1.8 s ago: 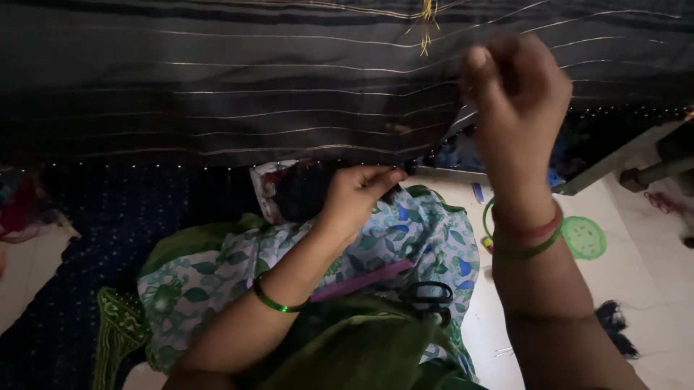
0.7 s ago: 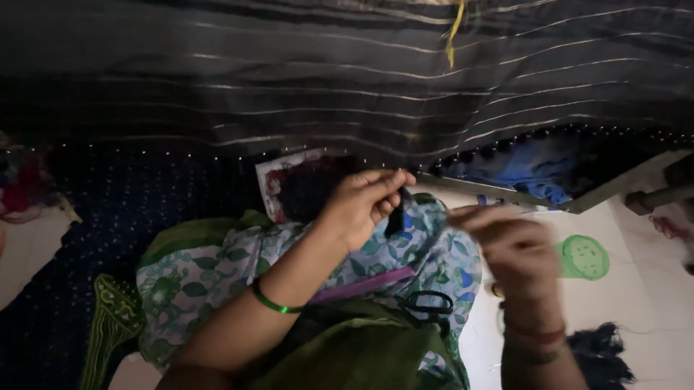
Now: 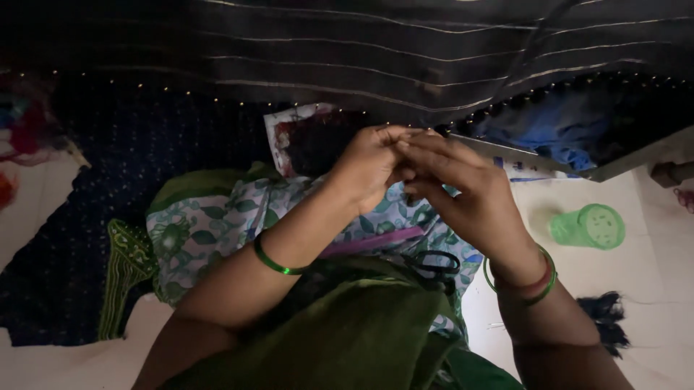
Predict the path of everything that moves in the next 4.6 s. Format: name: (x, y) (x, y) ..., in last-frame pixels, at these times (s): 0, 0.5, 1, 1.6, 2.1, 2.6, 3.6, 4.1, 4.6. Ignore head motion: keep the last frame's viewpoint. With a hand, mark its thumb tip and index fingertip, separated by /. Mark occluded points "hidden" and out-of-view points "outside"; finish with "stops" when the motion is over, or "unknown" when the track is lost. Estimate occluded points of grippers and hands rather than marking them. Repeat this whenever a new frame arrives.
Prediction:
black thread tassel bundle: (416, 160) (417, 158) (397, 166) (392, 165) (387, 165) hidden hidden (392, 159) (395, 152)
left hand: (422, 141)/(430, 140) (421, 138)/(430, 142) (417, 153)/(420, 150) (411, 136)/(409, 127) (410, 138)/(416, 130) (413, 135)/(410, 127) (408, 136)/(406, 127) (409, 139)/(409, 129) (407, 125)/(398, 116)
right hand: (414, 186)/(405, 147) (417, 190)/(424, 170) (432, 125)/(422, 118) (420, 106)/(414, 102) (448, 149)/(443, 138) (415, 114)/(407, 105) (414, 116)/(402, 105) (423, 130)/(425, 127) (425, 128)/(424, 130)

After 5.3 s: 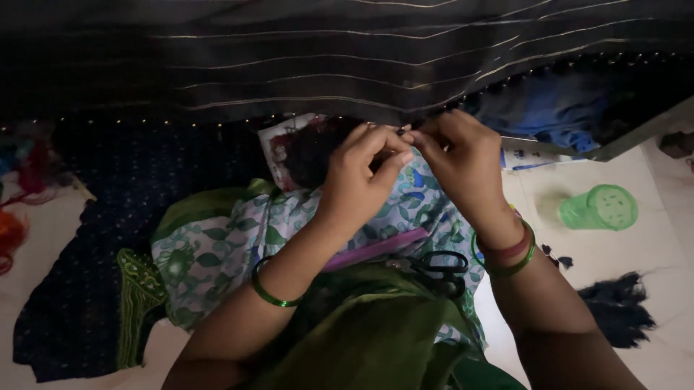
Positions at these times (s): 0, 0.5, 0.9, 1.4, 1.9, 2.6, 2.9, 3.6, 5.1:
black thread tassel bundle: (380, 163) (374, 159) (396, 170) (396, 179) (385, 144) (387, 151) (393, 166) (384, 164) (398, 179)
left hand: (409, 153)/(403, 148) (407, 150)/(405, 145) (398, 146)/(393, 142) (400, 153)/(396, 152) (400, 163)/(398, 157) (382, 148)/(388, 137) (391, 154)/(390, 146) (379, 146)/(375, 146) (402, 155)/(397, 150)
right hand: (415, 138)/(422, 134) (425, 137)/(422, 126) (412, 149)/(397, 132) (433, 135)/(434, 124) (423, 127)/(426, 122) (417, 145)/(414, 140) (419, 145)/(412, 140) (415, 150)/(412, 140) (419, 150)/(418, 140)

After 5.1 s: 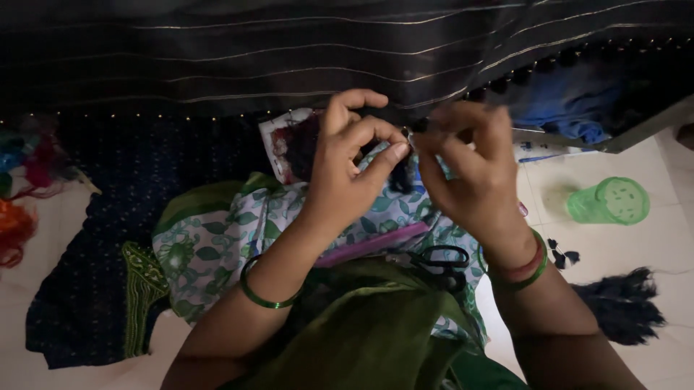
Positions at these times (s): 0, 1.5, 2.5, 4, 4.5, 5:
black-handled scissors: (423, 260) (423, 260) (452, 283) (502, 181) (469, 150) (467, 150)
black thread tassel bundle: (402, 173) (391, 161) hidden (381, 152) (383, 148) (376, 157)
left hand: (407, 149)/(402, 144) (386, 152)/(381, 152) (391, 116)/(385, 119) (390, 127)/(397, 130) (386, 132)/(395, 135) (381, 131)/(387, 133)
right hand: (425, 144)/(424, 134) (410, 158)/(414, 156) (484, 312)/(472, 306) (510, 234)/(535, 214) (483, 200)/(521, 173) (487, 201)/(504, 183)

